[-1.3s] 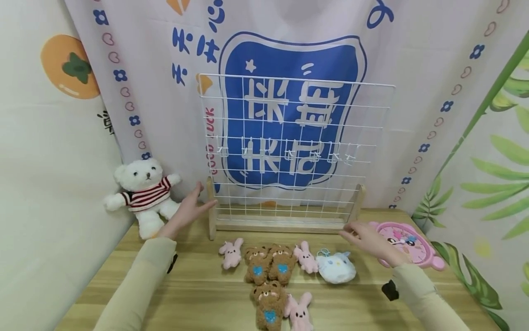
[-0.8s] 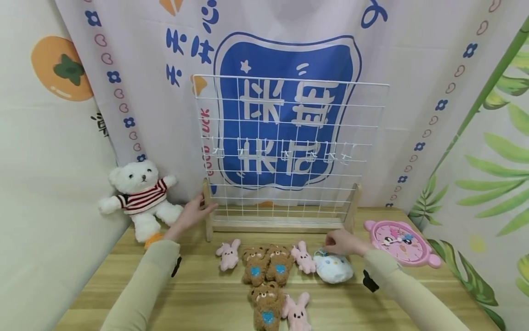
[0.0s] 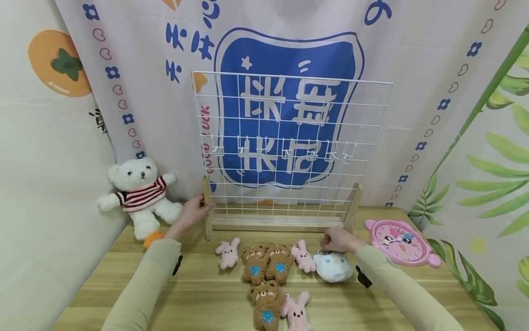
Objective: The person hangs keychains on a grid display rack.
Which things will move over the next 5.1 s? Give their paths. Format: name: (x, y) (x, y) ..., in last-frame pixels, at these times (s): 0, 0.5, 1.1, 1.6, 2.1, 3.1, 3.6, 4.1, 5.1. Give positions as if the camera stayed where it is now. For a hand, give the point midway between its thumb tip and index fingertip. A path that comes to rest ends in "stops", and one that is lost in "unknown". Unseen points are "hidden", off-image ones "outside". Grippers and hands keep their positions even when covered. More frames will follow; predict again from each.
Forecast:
white cat plush keychain: (333, 268) (333, 268) (333, 268) (334, 267) (333, 267) (335, 266) (338, 265) (347, 248) (350, 204)
right hand: (317, 248) (318, 244) (321, 248) (323, 245) (322, 245) (329, 240) (335, 236) (342, 226) (352, 172)

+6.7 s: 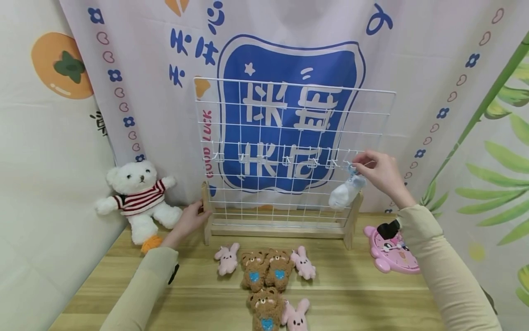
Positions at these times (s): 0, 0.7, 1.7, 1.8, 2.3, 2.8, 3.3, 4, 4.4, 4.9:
right hand: (347, 164) (350, 166) (350, 167) (351, 166) (353, 166) (355, 164) (354, 168) (328, 216) (298, 240) (295, 246)

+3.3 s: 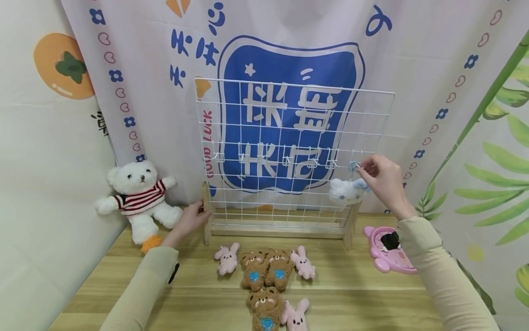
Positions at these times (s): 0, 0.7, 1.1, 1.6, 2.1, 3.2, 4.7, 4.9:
pink bunny plush keychain: (303, 264) (303, 264) (303, 264) (303, 263) (303, 265) (317, 236) (324, 195) (325, 195)
right hand: (353, 168) (328, 216) (298, 239) (295, 246) (294, 245) (319, 218) (332, 162) (336, 163)

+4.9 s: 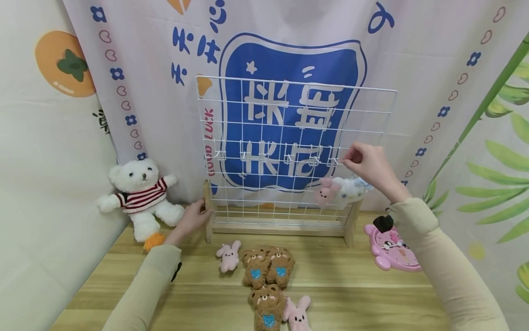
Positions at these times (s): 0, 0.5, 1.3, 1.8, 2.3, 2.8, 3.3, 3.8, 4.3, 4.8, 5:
brown bear plush keychain: (280, 267) (280, 267) (280, 267) (280, 267) (281, 266) (283, 263) (295, 221) (307, 203) (315, 194) (311, 190) (308, 189)
right hand: (338, 161) (304, 213) (267, 244) (270, 245) (270, 240) (281, 227) (292, 200) (310, 174) (318, 160) (313, 157) (313, 158)

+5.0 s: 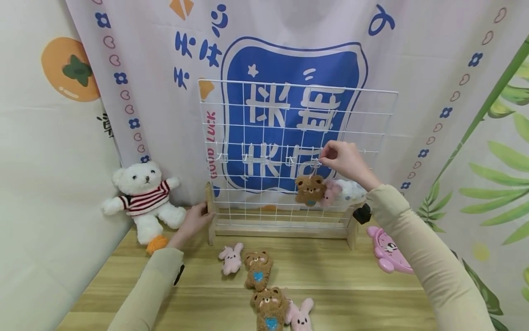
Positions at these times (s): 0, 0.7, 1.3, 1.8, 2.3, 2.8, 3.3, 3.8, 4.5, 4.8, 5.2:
brown bear plush keychain: (258, 270) (258, 270) (258, 270) (261, 269) (260, 270) (262, 268) (269, 260) (280, 219) (294, 189) (290, 190) (289, 187)
right hand: (314, 159) (289, 201) (249, 246) (245, 251) (251, 249) (254, 237) (264, 227) (275, 202) (289, 159) stops

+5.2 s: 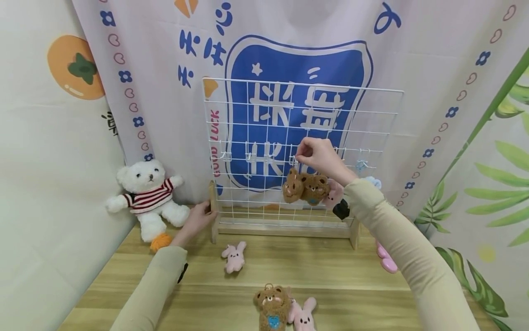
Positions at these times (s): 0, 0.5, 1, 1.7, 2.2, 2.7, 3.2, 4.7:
pink bunny plush keychain: (234, 257) (234, 257) (234, 257) (234, 257) (231, 263) (231, 263) (229, 264) (247, 231)
right hand: (290, 157) (292, 160) (256, 218) (229, 241) (228, 246) (230, 247) (234, 251) (246, 207)

